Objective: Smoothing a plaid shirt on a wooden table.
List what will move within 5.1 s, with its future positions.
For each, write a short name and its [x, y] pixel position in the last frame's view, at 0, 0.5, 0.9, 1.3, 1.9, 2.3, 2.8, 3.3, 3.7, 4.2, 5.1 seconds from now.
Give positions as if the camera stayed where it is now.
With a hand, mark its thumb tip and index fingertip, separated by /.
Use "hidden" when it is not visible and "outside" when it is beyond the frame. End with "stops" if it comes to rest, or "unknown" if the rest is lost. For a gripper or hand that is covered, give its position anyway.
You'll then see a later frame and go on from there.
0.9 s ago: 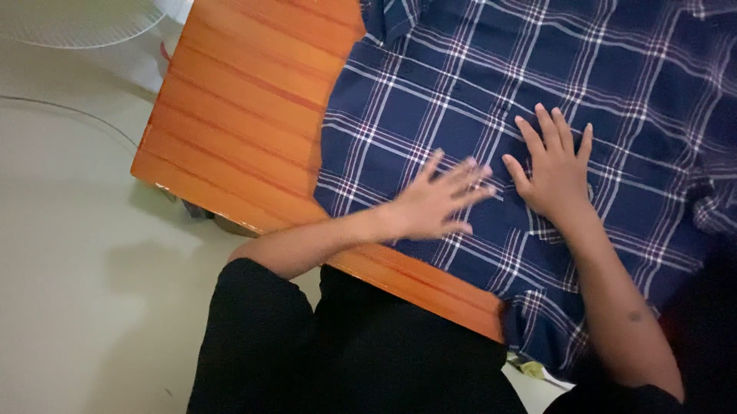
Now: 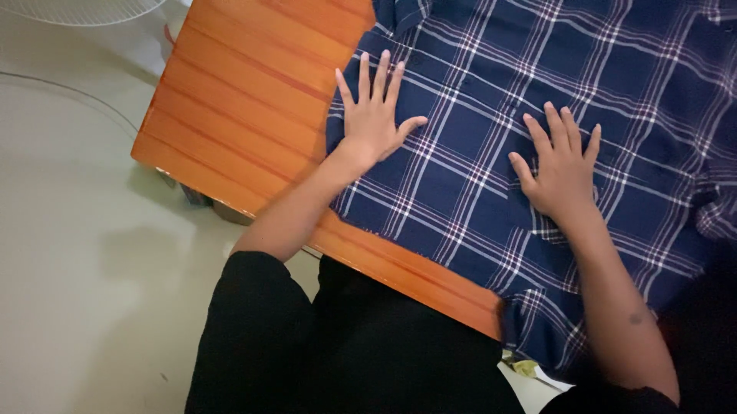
navy plaid shirt: [553, 113] [552, 110] [554, 112] [555, 117] [552, 119] [549, 123] [545, 109] [540, 121] [554, 119] stops
left hand: [428, 121]/[403, 69] [451, 158]/[444, 101] [476, 229]/[488, 169] [432, 123]/[397, 68] [426, 111]/[402, 59] [474, 236]/[496, 192] [466, 178]/[481, 129] [493, 176]/[512, 132] [562, 171]/[586, 152] [552, 157]/[581, 150] [556, 163]/[580, 156]
right hand: [513, 157]/[531, 118] [514, 157]/[532, 118] [516, 155]/[533, 116] [515, 159]/[533, 120] [515, 159]/[533, 121] [513, 162]/[530, 123] [463, 191]/[479, 145] [548, 191]/[599, 158] [574, 195]/[621, 157] [532, 210]/[572, 170] [601, 195]/[657, 168]

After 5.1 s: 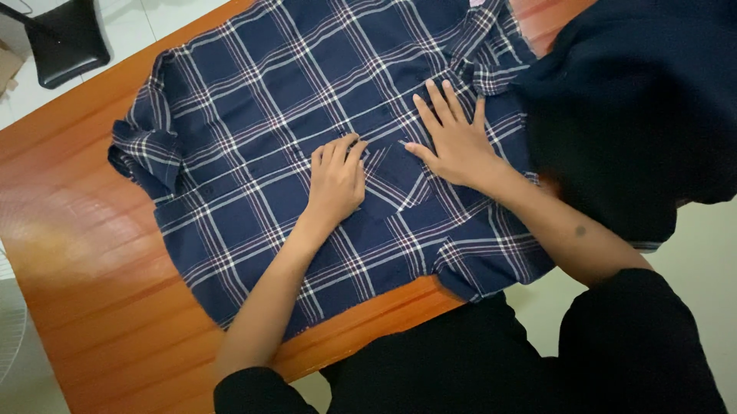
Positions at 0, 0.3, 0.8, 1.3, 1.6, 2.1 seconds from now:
right hand: [408, 146]/[416, 100] [388, 185]/[386, 140] [409, 150]/[409, 107] [393, 179]/[394, 125] [392, 185]/[392, 138] [383, 212]/[377, 161]

